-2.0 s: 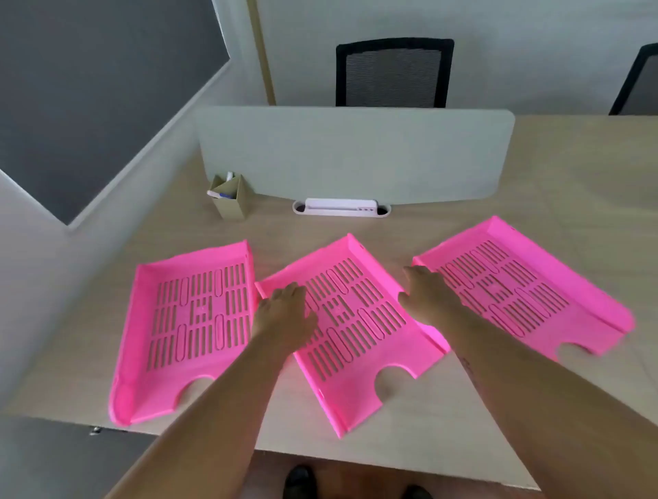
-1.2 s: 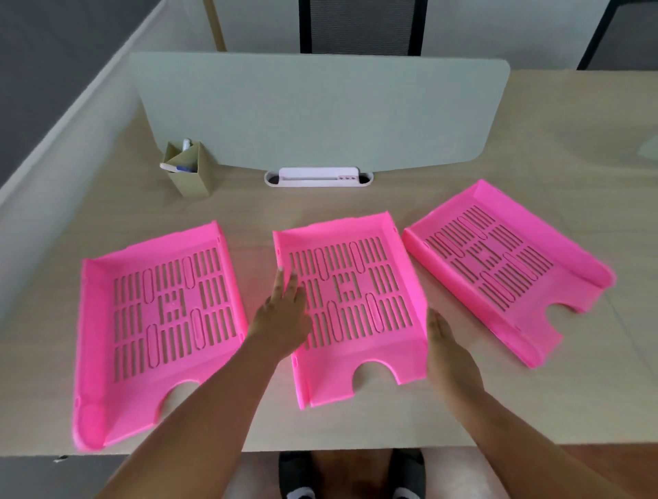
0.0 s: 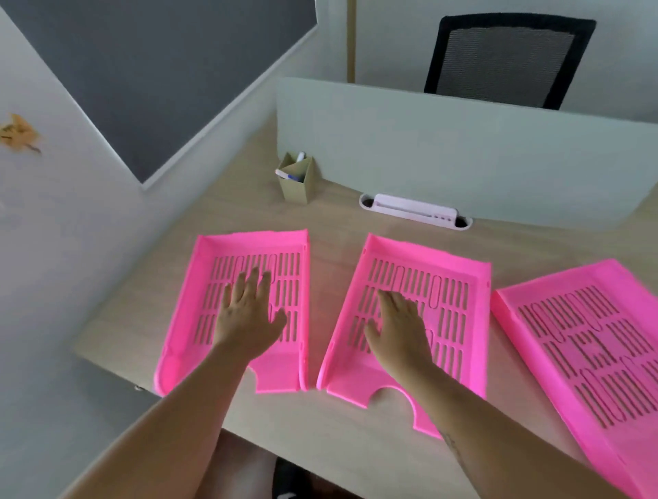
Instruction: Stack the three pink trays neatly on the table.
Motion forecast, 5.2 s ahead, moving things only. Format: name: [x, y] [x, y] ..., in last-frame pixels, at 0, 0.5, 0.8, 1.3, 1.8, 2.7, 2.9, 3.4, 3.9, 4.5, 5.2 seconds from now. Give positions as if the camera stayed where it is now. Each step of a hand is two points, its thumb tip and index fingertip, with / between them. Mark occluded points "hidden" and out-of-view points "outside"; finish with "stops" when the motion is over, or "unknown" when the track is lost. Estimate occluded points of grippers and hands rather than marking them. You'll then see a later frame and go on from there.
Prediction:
pink plastic letter tray: [247, 303] [242, 306] [239, 289] [366, 289] [414, 323] [408, 316] [403, 310] [388, 281] [387, 281] [384, 292] [384, 292]
pink plastic letter tray: [594, 355] [594, 355] [594, 355] [594, 355] [594, 355] [594, 355] [594, 355] [594, 355] [594, 355] [594, 355] [570, 359]
left hand: [281, 307]/[263, 269] [178, 323]/[167, 301] [168, 293]/[171, 295] [292, 274]/[296, 280] [338, 309]/[349, 311] [334, 320]/[348, 332] [329, 309]/[347, 324] [317, 317]/[321, 304] [316, 314]/[317, 295] [479, 296]/[470, 268] [583, 399]/[565, 399]
right hand: [372, 316]/[378, 289] [302, 319]/[308, 301] [302, 300]/[305, 285] [449, 322]/[439, 316] [499, 369]/[485, 341] [481, 379]/[469, 380] [475, 367]/[458, 379] [434, 356]/[442, 346] [430, 352]/[442, 348] [616, 358]/[628, 349] outside

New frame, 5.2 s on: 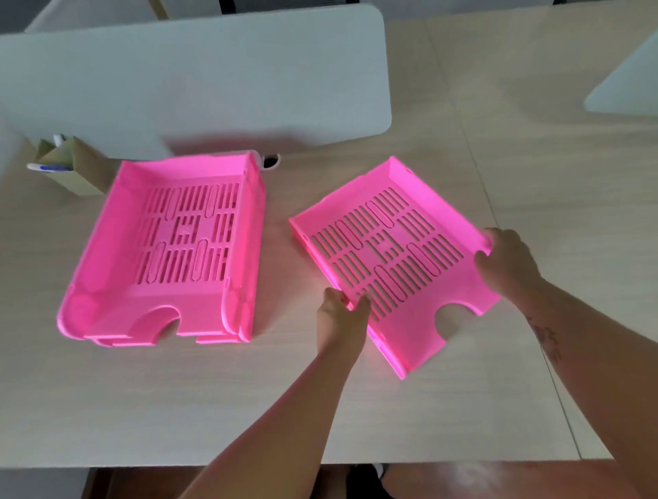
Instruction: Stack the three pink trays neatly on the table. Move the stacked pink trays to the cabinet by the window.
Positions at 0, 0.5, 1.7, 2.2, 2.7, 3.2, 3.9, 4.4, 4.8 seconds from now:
pink plastic letter tray: [190, 278] [190, 278] [190, 278] [190, 278] [194, 305] [190, 311] outside hidden hidden
pink plastic letter tray: [177, 245] [177, 245] [177, 245] [177, 245] [182, 287] [173, 282] outside hidden hidden
pink plastic letter tray: [393, 257] [380, 209] [157, 235] [155, 230] [153, 229] [129, 212] outside hidden hidden
left hand: [363, 294]/[351, 300] [290, 231]/[293, 234] [58, 237]/[68, 236] [67, 255]/[85, 257] [77, 304]/[99, 294] [44, 278]/[82, 272] unknown
right hand: [485, 254]/[486, 239] [479, 210]/[481, 211] [215, 259]/[216, 261] [211, 254]/[229, 240] [200, 300]/[225, 279] [178, 268]/[201, 256] outside unknown

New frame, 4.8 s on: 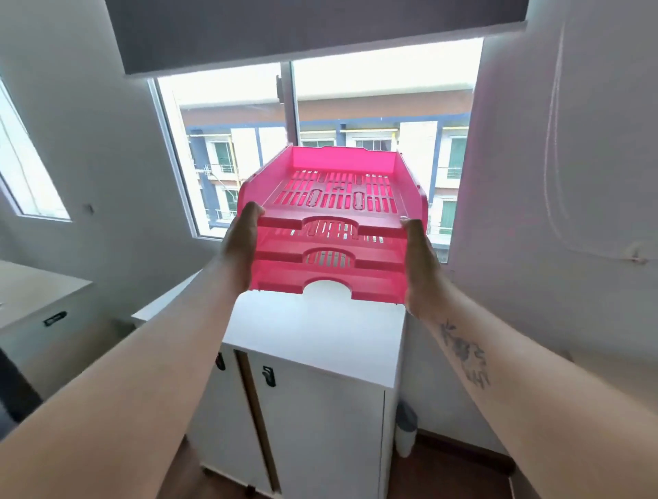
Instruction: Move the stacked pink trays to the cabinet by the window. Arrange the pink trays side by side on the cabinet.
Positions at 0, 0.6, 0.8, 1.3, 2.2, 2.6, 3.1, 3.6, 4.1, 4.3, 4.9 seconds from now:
pink plastic letter tray: [329, 276] [284, 308] [291, 328] [299, 321] [299, 321] [299, 321] [299, 321] [299, 321] [299, 321] [289, 307] [281, 295]
pink plastic letter tray: [331, 246] [283, 289] [290, 310] [299, 303] [299, 303] [299, 303] [299, 303] [294, 294] [356, 294] [372, 302] [365, 314]
pink plastic letter tray: [336, 193] [269, 238] [276, 257] [283, 267] [188, 261] [205, 282] stops
left hand: [264, 212]/[282, 223] [220, 266]/[228, 265] [232, 282]/[237, 280] [244, 266]/[239, 274] [143, 259]/[149, 258] [166, 285]/[173, 283] [200, 246]/[201, 248] [248, 284]/[252, 277] [289, 296]/[290, 299] [302, 325]/[301, 320] [276, 315]/[281, 306]
right hand: [403, 217]/[385, 225] [313, 255]/[310, 262] [318, 276]/[315, 282] [320, 266]/[334, 263] [209, 267]/[209, 266] [222, 293]/[227, 287] [253, 250]/[265, 243] [330, 283]/[332, 284] [398, 282]/[394, 281] [415, 292]/[411, 290] [409, 317]/[402, 313]

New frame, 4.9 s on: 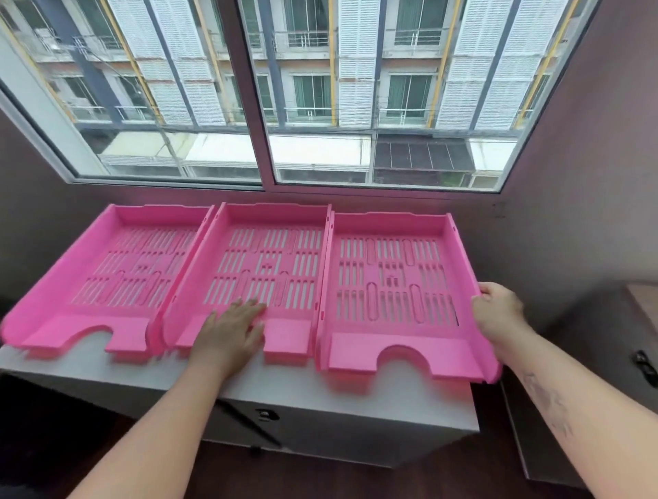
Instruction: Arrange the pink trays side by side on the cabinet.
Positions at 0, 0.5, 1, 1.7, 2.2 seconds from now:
pink plastic letter tray: [257, 276] [254, 273] [254, 273] [243, 268] [241, 270]
pink plastic letter tray: [396, 290] [379, 289] [379, 289] [370, 280] [369, 281]
pink plastic letter tray: [129, 276] [129, 276] [129, 276] [119, 259] [116, 260]
left hand: [262, 322]/[263, 299] [236, 316]/[233, 290] [179, 302]/[158, 288] [173, 303]/[164, 274] [174, 296]/[167, 263]
right hand: [482, 305]/[464, 292] [402, 303]/[415, 272] [280, 347]/[322, 294] [294, 319]/[308, 280] [294, 317]/[306, 274]

